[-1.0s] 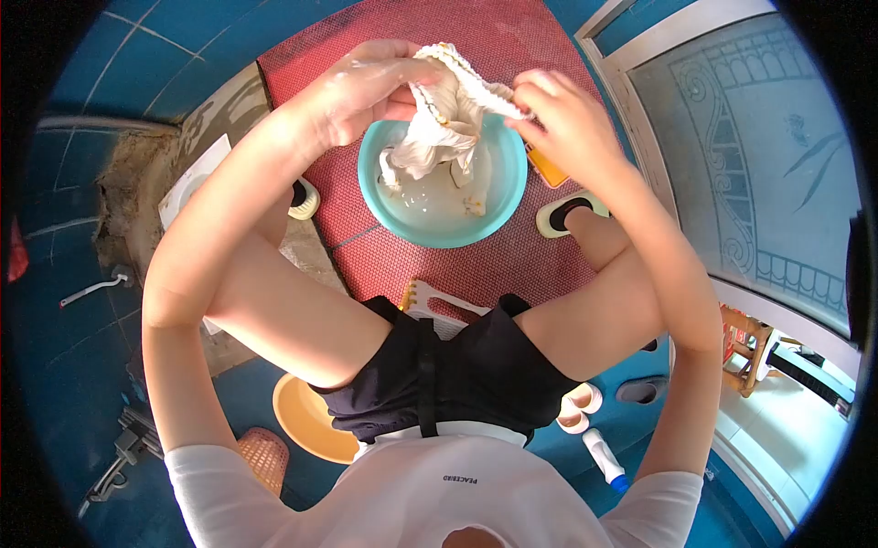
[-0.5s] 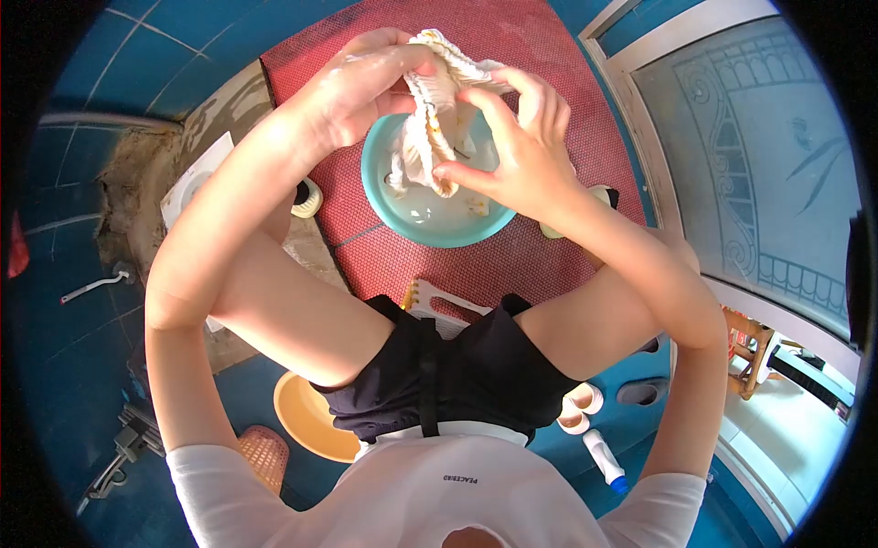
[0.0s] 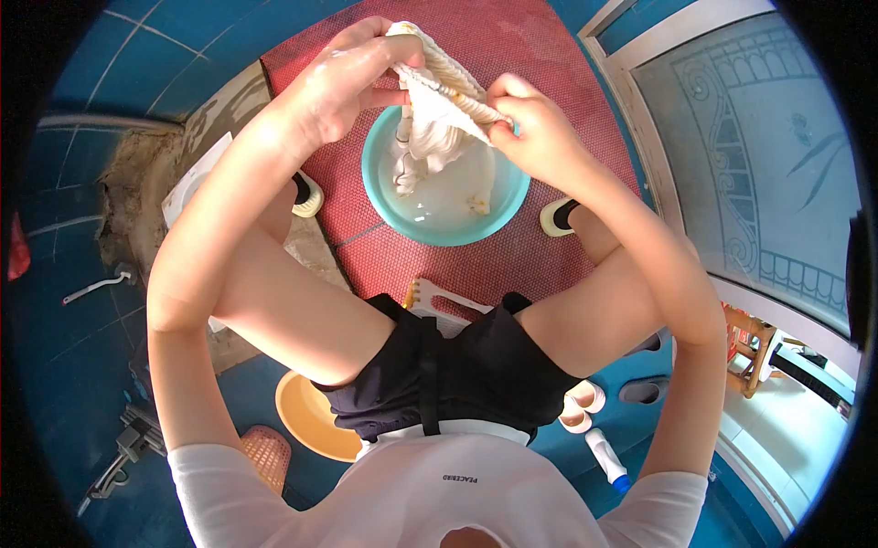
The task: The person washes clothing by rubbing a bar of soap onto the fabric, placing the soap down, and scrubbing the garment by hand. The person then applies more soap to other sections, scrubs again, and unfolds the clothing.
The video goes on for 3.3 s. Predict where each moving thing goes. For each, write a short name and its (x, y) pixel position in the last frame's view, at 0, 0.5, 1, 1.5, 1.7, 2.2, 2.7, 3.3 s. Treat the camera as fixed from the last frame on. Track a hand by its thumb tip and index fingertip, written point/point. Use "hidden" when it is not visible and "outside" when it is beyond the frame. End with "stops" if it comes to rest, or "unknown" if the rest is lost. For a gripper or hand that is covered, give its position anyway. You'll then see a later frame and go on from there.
white patterned garment: (439, 104) (447, 114) (466, 129) (463, 117) (465, 117) (451, 117) (448, 123) (456, 155)
left hand: (420, 51)/(418, 52) (399, 71)/(410, 61) (437, 119)/(445, 98) (465, 100)/(457, 82) (473, 70)/(462, 61) (421, 44)/(434, 51) (406, 57)/(429, 57) (426, 122)/(442, 125)
right hand: (495, 127)/(489, 119) (517, 105)/(509, 96) (519, 103)/(498, 91) (512, 81)/(500, 64) (501, 78)/(489, 63) (496, 61)/(478, 70) (490, 80)/(479, 80) (496, 105)/(491, 101)

